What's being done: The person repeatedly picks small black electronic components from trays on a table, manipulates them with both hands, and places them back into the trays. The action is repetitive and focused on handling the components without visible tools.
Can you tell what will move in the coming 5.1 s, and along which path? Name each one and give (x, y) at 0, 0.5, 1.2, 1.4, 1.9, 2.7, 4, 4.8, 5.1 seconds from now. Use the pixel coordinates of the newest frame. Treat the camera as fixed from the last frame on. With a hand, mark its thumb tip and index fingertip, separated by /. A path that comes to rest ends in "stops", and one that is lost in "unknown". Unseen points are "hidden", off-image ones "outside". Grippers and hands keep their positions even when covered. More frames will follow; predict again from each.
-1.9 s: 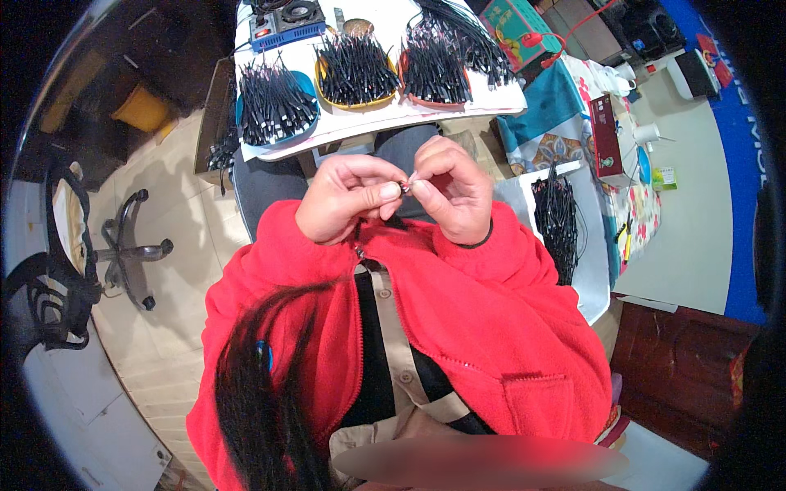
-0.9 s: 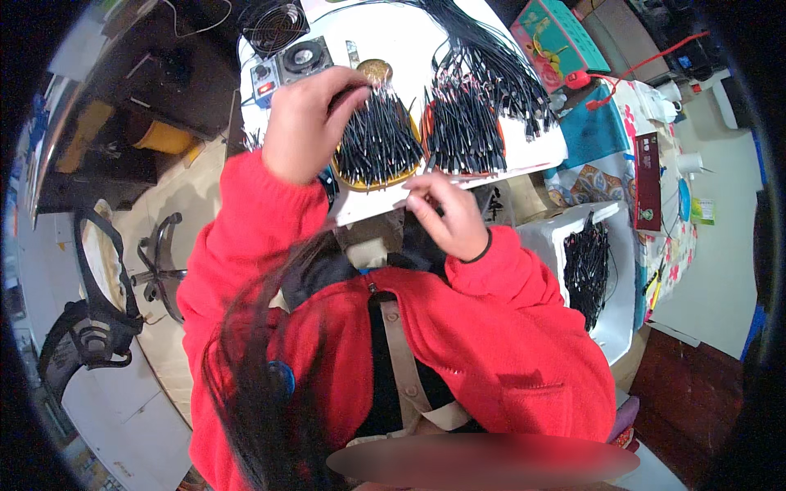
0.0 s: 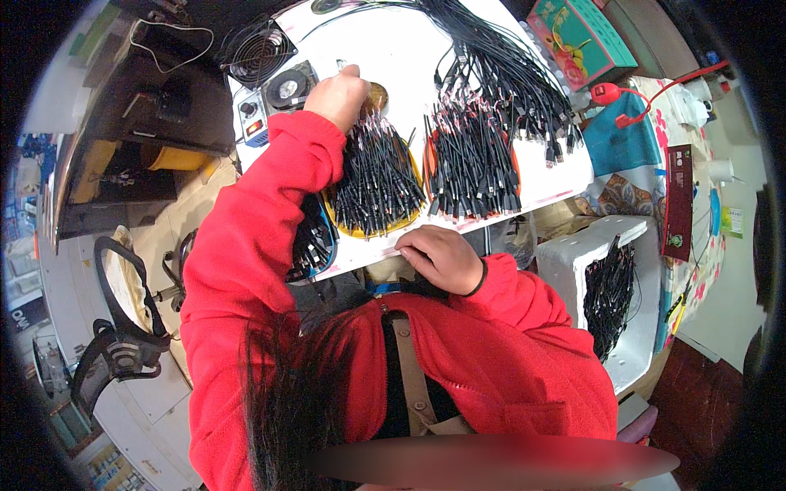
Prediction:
bunch of short black cables: (356, 97) (352, 95) (279, 86) (284, 82) (275, 88) (693, 398) hidden hidden hidden
bunch of short black cables: hidden hidden hidden hidden hidden hidden hidden (339, 291) (354, 299)
left hand: (357, 98)/(360, 95) (351, 96)/(350, 91) (276, 91)/(275, 86) (276, 89)/(274, 88) (277, 92)/(273, 83) (395, 299)/(407, 269) (288, 289)/(295, 277) (331, 298)/(344, 281) (347, 296)/(355, 281)
right hand: (406, 252)/(404, 245) (408, 256)/(407, 252) (401, 264)/(402, 260) (404, 261)/(403, 257) (405, 266)/(406, 261) (670, 400)/(662, 383) (285, 198)/(301, 194) (348, 280)/(349, 269) (361, 291)/(358, 287)

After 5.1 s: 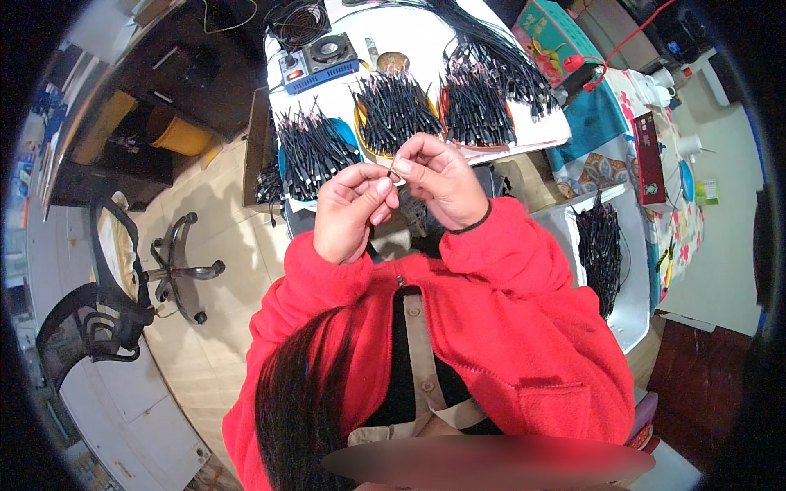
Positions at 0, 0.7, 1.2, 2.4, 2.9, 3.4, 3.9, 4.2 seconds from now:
bunch of short black cables: (393, 180) (367, 165) (386, 175) (422, 189) (423, 176) (422, 179) (429, 226) (428, 253)
left hand: (385, 181)/(393, 169) (362, 169)/(368, 162) (381, 142)/(385, 130) (413, 183)/(423, 189) (416, 171)/(426, 173) (416, 173)/(425, 173) (420, 181)/(427, 169) (425, 221)/(432, 212)
right hand: (403, 164)/(399, 164) (413, 95)/(424, 97) (405, 153)/(416, 152) (430, 171)/(419, 171) (507, 100)/(513, 103) (507, 78)/(511, 76) (427, 198)/(421, 198) (432, 229)/(429, 222)

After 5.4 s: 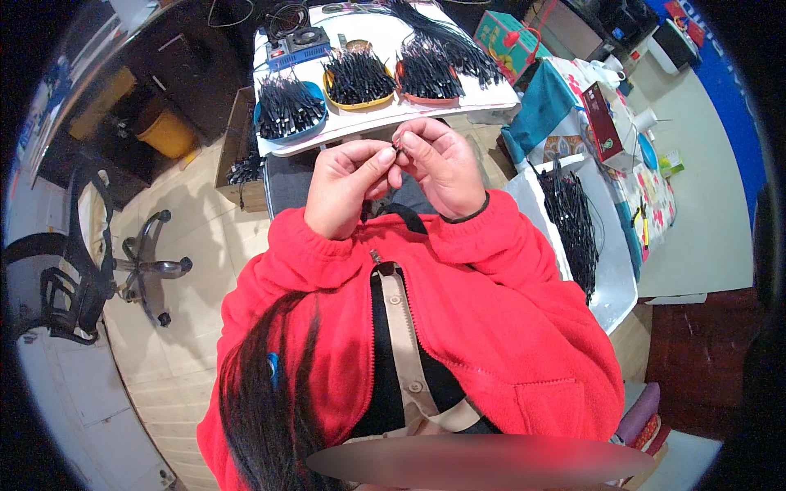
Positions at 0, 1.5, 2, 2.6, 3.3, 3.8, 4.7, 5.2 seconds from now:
bunch of short black cables: (397, 152) (363, 91) (348, 149) (362, 161) (379, 130) (393, 153) (386, 160) (386, 165)
left hand: (390, 154)/(402, 159) (356, 57)/(375, 55) (353, 114)/(369, 118) (362, 126)/(379, 118) (376, 136)/(386, 125) (387, 152)/(398, 149) (387, 162)/(398, 163) (384, 169)/(391, 174)
right hand: (410, 135)/(400, 133) (422, 107)/(424, 106) (396, 116)/(388, 113) (399, 109)/(395, 103) (397, 124)/(394, 116) (407, 132)/(390, 122) (394, 137)/(389, 128) (434, 106)/(436, 124)

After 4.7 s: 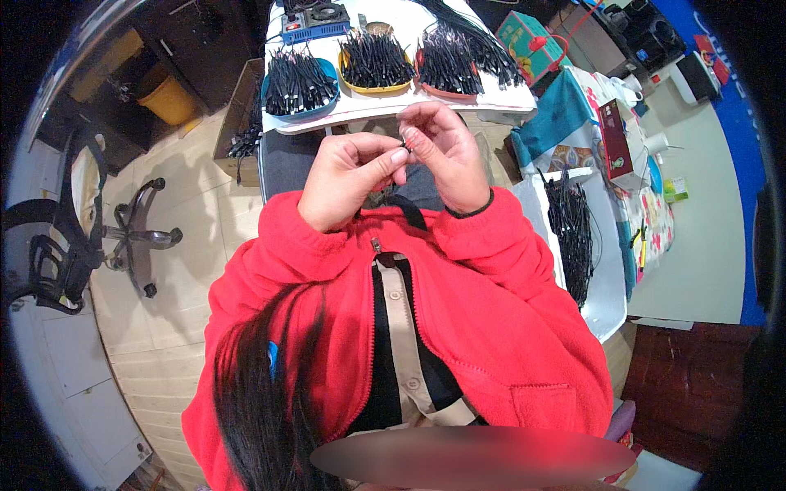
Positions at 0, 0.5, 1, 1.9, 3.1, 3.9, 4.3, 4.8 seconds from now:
bunch of short black cables: (400, 152) (399, 158) (412, 175) (415, 175) (394, 188) (396, 180) (404, 185) (409, 169)
left hand: (401, 155)/(412, 157) (397, 162)/(403, 167) (406, 180)/(410, 190) (409, 181)/(417, 186) (385, 185)/(398, 180) (389, 182)/(397, 177) (397, 189)/(404, 181) (398, 166)/(413, 165)
right hand: (412, 129)/(407, 119) (457, 102)/(456, 121) (430, 179)/(430, 161) (430, 179)/(435, 162) (428, 186)/(429, 155) (422, 190)/(425, 171) (415, 186)/(410, 186) (420, 169)/(433, 157)

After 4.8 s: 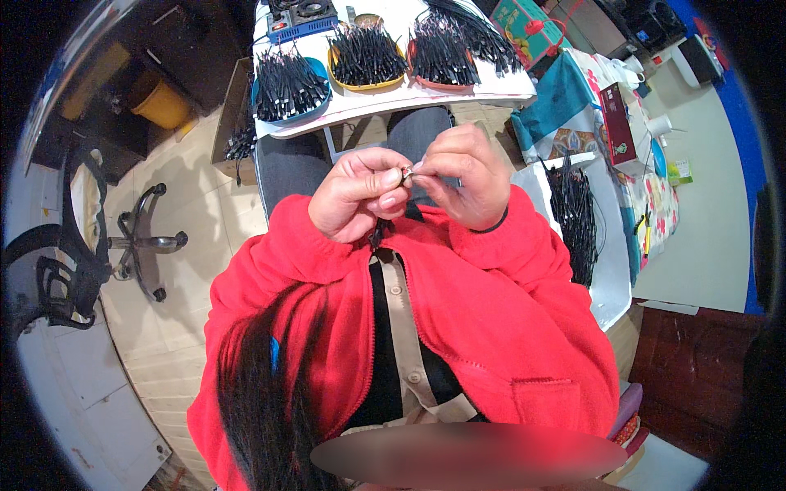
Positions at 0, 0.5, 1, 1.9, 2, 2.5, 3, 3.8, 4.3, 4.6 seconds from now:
bunch of short black cables: (403, 177) (398, 127) (371, 39) hidden hidden hidden (352, 20) (298, 15) (300, 15) (309, 4)
left hand: (391, 174)/(407, 172) (390, 132)/(400, 126) (364, 39)/(370, 40) (354, 25)/(352, 25) (358, 25)/(355, 25) (357, 24)/(357, 24) (351, 20)/(349, 18) (297, 15)/(297, 13) (295, 17)/(293, 17) (307, 5)/(307, 2)
right hand: (415, 175)/(427, 164) (410, 126)/(408, 116) (411, 71)/(398, 67) (382, 113)/(381, 115) (382, 116)/(378, 115) (380, 115)/(380, 118) (382, 116)/(380, 117) (381, 117)/(380, 117) (380, 119)/(380, 118) (385, 114)/(384, 115)

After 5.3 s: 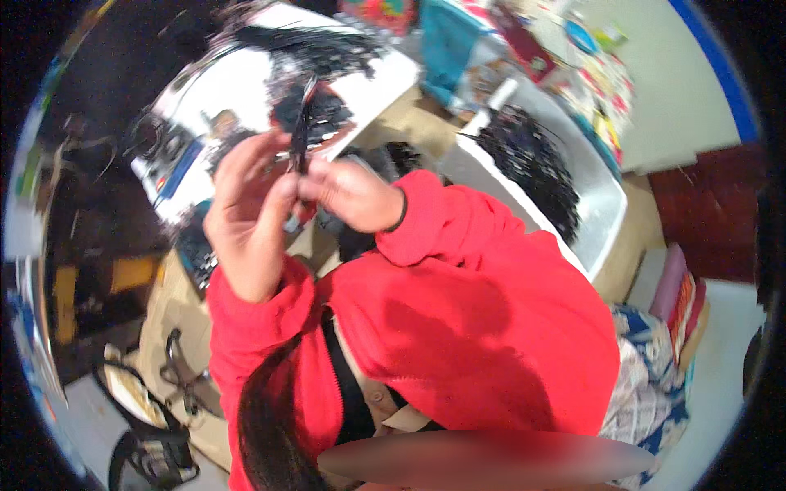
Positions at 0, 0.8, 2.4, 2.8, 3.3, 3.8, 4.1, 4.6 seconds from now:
bunch of short black cables: (301, 137) (513, 123) hidden hidden hidden hidden hidden hidden
left hand: (285, 179)/(271, 142) (240, 255)/(239, 242) (267, 254)/(272, 245) (218, 265)/(218, 256) (180, 237)/(178, 244) (188, 245)/(189, 250) (182, 251)/(183, 252) (184, 258)/(184, 254)
right hand: (305, 189)/(296, 192) (511, 125)/(520, 123) (589, 141)/(592, 140) (515, 114)/(519, 107) (288, 173)/(288, 170) (277, 199)/(281, 195) (282, 201)/(285, 198) (270, 214)/(269, 210)

